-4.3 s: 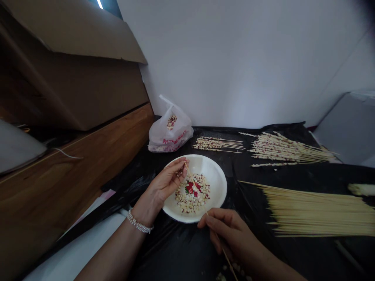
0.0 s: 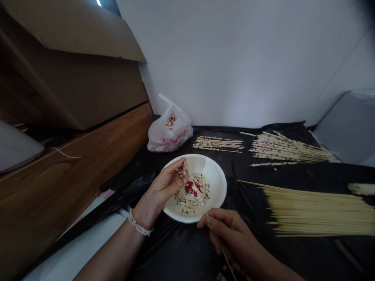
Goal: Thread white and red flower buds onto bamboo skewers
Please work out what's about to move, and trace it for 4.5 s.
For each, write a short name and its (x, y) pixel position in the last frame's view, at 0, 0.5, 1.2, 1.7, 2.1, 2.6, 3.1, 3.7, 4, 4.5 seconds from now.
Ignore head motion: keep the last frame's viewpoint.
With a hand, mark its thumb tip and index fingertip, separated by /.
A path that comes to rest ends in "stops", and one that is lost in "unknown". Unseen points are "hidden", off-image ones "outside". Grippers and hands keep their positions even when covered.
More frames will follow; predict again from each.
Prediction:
bamboo skewer: (208, 215) (211, 212) (211, 209) (214, 209) (214, 209) (215, 207) (212, 210) (211, 210) (208, 215) (204, 218)
handful of flower buds: (181, 172) (179, 170) (179, 169) (188, 179) (190, 182) (192, 185) (178, 174) (177, 173) stops
left hand: (184, 161)/(184, 159) (181, 159)/(181, 154) (180, 158)/(179, 156) (192, 166)/(192, 166) (199, 170)/(197, 171) (200, 171)/(199, 173) (186, 173)/(186, 157) (181, 167)/(183, 157) (178, 162)/(182, 157) (177, 162)/(180, 155)
right hand: (202, 216)/(197, 231) (207, 206)/(200, 223) (207, 204)/(200, 220) (209, 203)/(203, 218) (208, 203)/(203, 217) (210, 201)/(203, 214) (206, 205)/(200, 220) (205, 207)/(199, 222) (203, 212)/(197, 227) (199, 218)/(194, 232)

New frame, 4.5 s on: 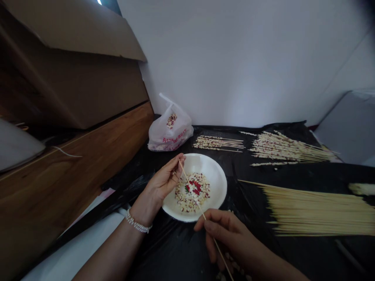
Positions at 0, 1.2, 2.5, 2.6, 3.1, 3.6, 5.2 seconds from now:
bamboo skewer: (204, 217) (206, 217) (207, 216) (207, 216) (207, 216) (208, 214) (212, 210)
handful of flower buds: (175, 173) (176, 173) (178, 174) (178, 173) (177, 173) (177, 174) (190, 182)
left hand: (178, 162)/(180, 155) (181, 163)/(183, 156) (184, 162)/(185, 157) (182, 161)/(185, 157) (179, 159)/(184, 157) (182, 159)/(185, 158) (203, 172)/(203, 174)
right hand: (199, 217)/(194, 231) (201, 216)/(196, 229) (201, 214)/(197, 226) (200, 214)/(196, 225) (199, 215)/(196, 226) (201, 215)/(197, 225) (205, 209)/(201, 219)

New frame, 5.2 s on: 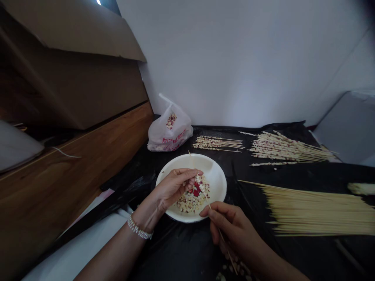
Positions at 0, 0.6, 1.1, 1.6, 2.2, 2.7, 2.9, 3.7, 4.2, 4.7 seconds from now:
bamboo skewer: (212, 210) (212, 209) (212, 210) (208, 215) stops
handful of flower buds: (190, 183) (179, 176) (177, 175) (175, 174) stops
left hand: (203, 172)/(202, 175) (185, 180)/(187, 159) unknown
right hand: (204, 209)/(201, 220) (205, 207)/(201, 217) (204, 208)/(200, 217) (200, 214)/(196, 226) stops

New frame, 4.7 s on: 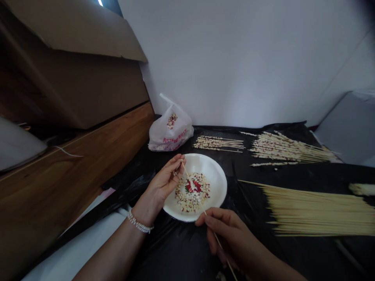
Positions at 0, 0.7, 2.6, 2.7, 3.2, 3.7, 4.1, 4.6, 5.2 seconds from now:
left hand: (180, 164)/(180, 155) (181, 161)/(184, 157) (182, 173)/(182, 159) (181, 170)/(182, 160) (181, 168)/(182, 159) (179, 163)/(184, 158) stops
right hand: (201, 214)/(196, 225) (201, 213)/(196, 224) (204, 208)/(199, 217) (204, 208)/(198, 218) (203, 210)/(198, 219) (202, 212)/(197, 222) (201, 213)/(196, 223) stops

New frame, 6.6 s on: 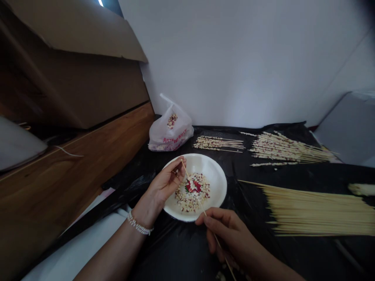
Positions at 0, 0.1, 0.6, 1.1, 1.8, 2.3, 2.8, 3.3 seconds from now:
bamboo skewer: (206, 216) (207, 216) (207, 215) (209, 214) (210, 213) (212, 211) (210, 213) (208, 214)
left hand: (181, 163)/(182, 157) (181, 163)/(182, 158) (179, 160)/(182, 157) (180, 160)/(181, 159) (191, 166)/(190, 167) (186, 175)/(186, 161) (178, 166)/(183, 160) (180, 163)/(183, 157)
right hand: (200, 215)/(195, 226) (200, 215)/(195, 226) (200, 215)/(195, 225) (203, 211)/(197, 224) (204, 210)/(198, 221) (205, 207)/(199, 217) (203, 210)/(197, 220) (201, 213)/(196, 223)

